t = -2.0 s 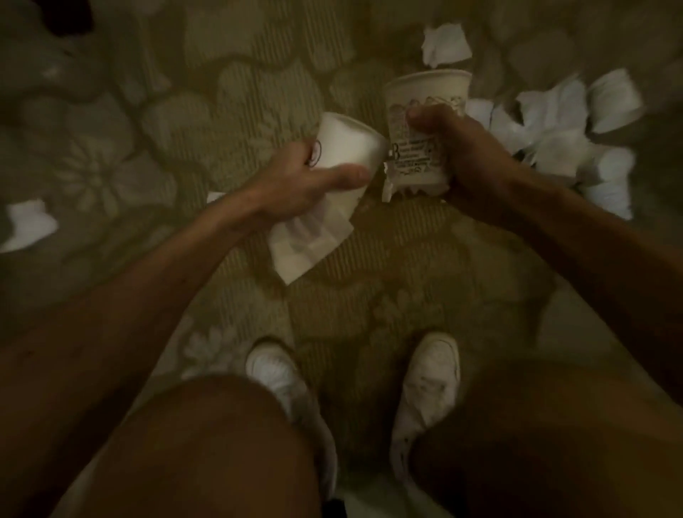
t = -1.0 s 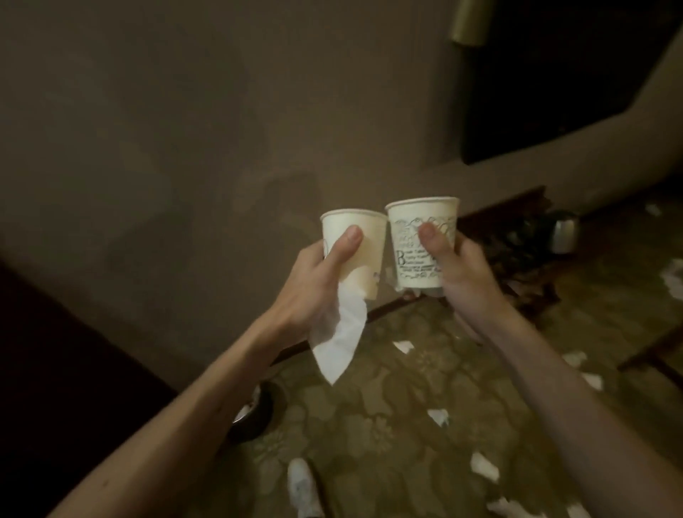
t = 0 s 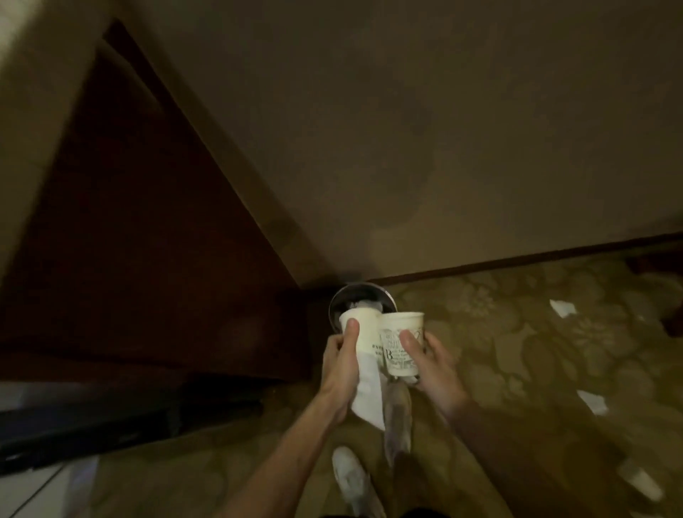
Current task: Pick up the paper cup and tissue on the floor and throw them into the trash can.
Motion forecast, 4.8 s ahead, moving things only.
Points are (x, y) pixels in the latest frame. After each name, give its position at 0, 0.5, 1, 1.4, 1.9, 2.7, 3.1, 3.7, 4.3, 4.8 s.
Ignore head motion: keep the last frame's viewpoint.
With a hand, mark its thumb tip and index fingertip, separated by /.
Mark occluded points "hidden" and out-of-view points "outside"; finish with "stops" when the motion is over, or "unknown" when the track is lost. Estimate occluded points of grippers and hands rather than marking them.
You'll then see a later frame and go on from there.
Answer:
white paper cup with smiley: (363, 331) (351, 310) (347, 302) hidden hidden hidden hidden hidden hidden hidden
flat white tissue: (369, 392) (361, 338) (368, 319) hidden hidden hidden hidden hidden hidden hidden
paper cup with dense print: (401, 344) (380, 323) hidden hidden hidden hidden hidden hidden hidden hidden
left hand: (352, 321)/(359, 338) (352, 305)/(349, 320) (349, 299)/(334, 308) (373, 287)/(368, 299) (608, 485)/(558, 457) outside outside outside outside outside
right hand: (398, 336)/(399, 332) (375, 315)/(378, 323) (391, 299)/(387, 305) (399, 317)/(405, 318) outside outside outside outside outside outside

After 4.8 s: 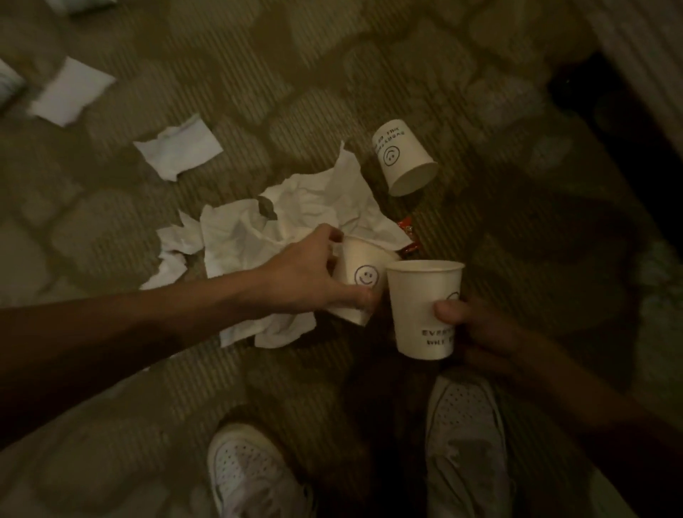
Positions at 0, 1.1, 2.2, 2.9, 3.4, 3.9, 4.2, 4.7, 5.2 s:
white paper cup with smiley: (426, 308) (439, 271) hidden hidden hidden hidden hidden hidden hidden
white paper cup with smiley: (363, 280) (400, 264) hidden hidden hidden hidden hidden hidden hidden
left hand: (381, 301)/(352, 237) (372, 278)/(355, 244) unknown
right hand: (442, 320)/(396, 291) (456, 274)/(412, 261) unknown

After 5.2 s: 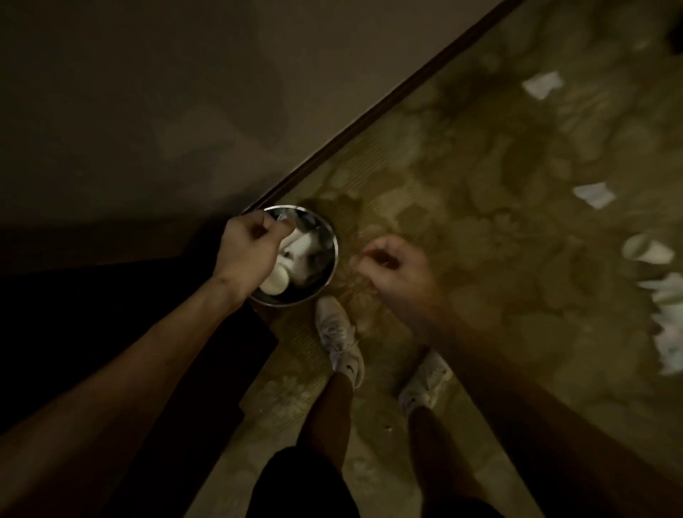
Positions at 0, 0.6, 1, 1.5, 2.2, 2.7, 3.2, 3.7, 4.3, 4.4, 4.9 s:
crumpled white tissue: outside outside outside outside (682, 353) (681, 356) hidden hidden hidden hidden (639, 267)
small red wrapper: hidden hidden outside outside outside outside outside outside (660, 279) (672, 282) outside
white paper cup with smiley: (679, 311) (679, 311) (679, 311) (679, 311) (679, 311) (679, 311) outside (640, 313) (657, 276) (649, 271) (640, 273)
long wrinkled white tissue: outside outside outside outside outside outside outside outside outside (678, 284) (659, 279)
twisted white tissue: hidden (669, 284) (669, 284) (669, 284) (669, 284) (669, 284) (669, 284) (669, 284) (659, 274) (648, 275) (649, 278)
right hand: (350, 259)/(357, 258) outside outside outside outside outside outside (667, 320)/(672, 318) (658, 278)/(663, 275) (644, 279)/(663, 274) (658, 279)/(663, 274)

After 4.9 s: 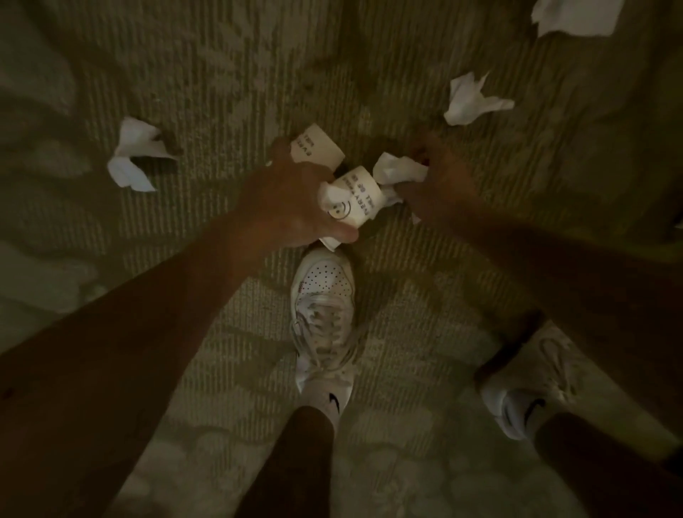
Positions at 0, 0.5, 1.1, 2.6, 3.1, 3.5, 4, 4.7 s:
small red wrapper: (487, 177) outside hidden hidden hidden hidden hidden hidden
white paper cup with smiley: (353, 200) (669, 80) hidden hidden hidden hidden hidden hidden
long wrinkled white tissue: (403, 171) outside hidden hidden hidden hidden hidden hidden
right hand: (393, 180)/(405, 154) outside unknown

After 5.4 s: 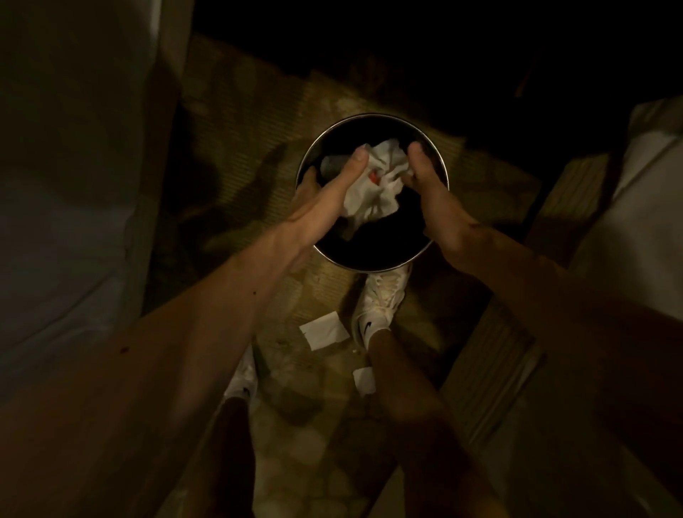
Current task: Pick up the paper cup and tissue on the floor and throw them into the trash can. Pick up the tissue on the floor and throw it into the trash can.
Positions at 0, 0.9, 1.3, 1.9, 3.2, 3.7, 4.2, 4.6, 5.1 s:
long wrinkled white tissue: (376, 184) (340, 310) (340, 310) (340, 310) (340, 310) hidden hidden hidden hidden
left hand: (364, 153)/(328, 165) (247, 438)/(238, 440) (309, 401)/(306, 387) (321, 338)/(322, 324) unknown
right hand: (405, 145)/(379, 163) (263, 462)/(260, 452) (330, 430)/(340, 419) (332, 379)/(350, 370) unknown

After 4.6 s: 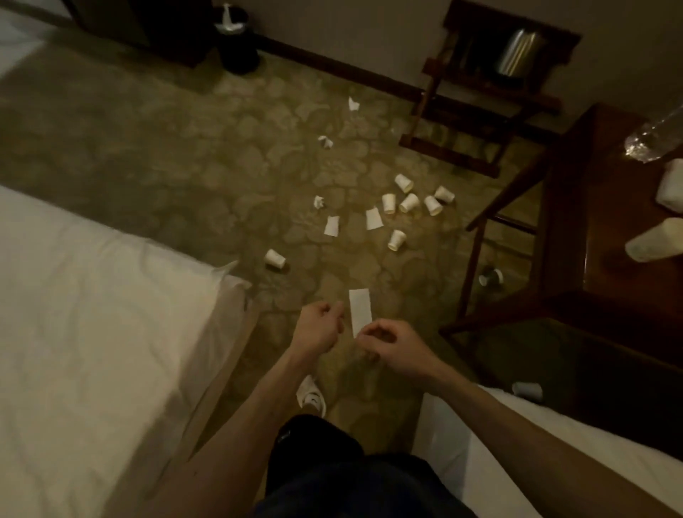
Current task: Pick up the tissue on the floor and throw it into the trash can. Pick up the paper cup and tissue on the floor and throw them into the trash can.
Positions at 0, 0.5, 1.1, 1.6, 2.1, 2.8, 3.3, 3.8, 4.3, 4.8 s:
long rectangular white tissue: (360, 311) (360, 311) (360, 311) (352, 298) (295, 277) (279, 269) (303, 241) (300, 231) (291, 234) (193, 101)
white paper cup with smiley: (275, 258) (275, 258) (275, 258) (275, 258) (275, 258) (274, 259) (309, 229) (306, 217) (299, 218) (205, 57)
creased white tissue: (332, 225) (332, 225) (332, 225) (332, 225) (332, 225) (332, 225) (331, 224) (318, 202) (309, 228) (228, 85)
small crumpled white tissue: (319, 202) (319, 202) (319, 202) (319, 202) (319, 202) (319, 202) (319, 202) (315, 200) (312, 221) (236, 72)
left hand: (339, 303)/(344, 321) (344, 269)/(344, 276) (362, 319)/(354, 303) (351, 306)/(351, 309) (293, 263)/(299, 271) (277, 252)/(275, 260) (314, 225)/(302, 227) (311, 216)/(299, 217) (306, 218)/(292, 217) (219, 63)/(196, 62)
right hand: (358, 341)/(357, 341) (359, 288)/(360, 287) (367, 315)/(363, 308) (352, 312)/(352, 308) (291, 271)/(294, 272) (281, 255)/(277, 250) (326, 234)/(330, 223) (312, 203)/(317, 191) (305, 220)/(305, 220) (218, 65)/(224, 67)

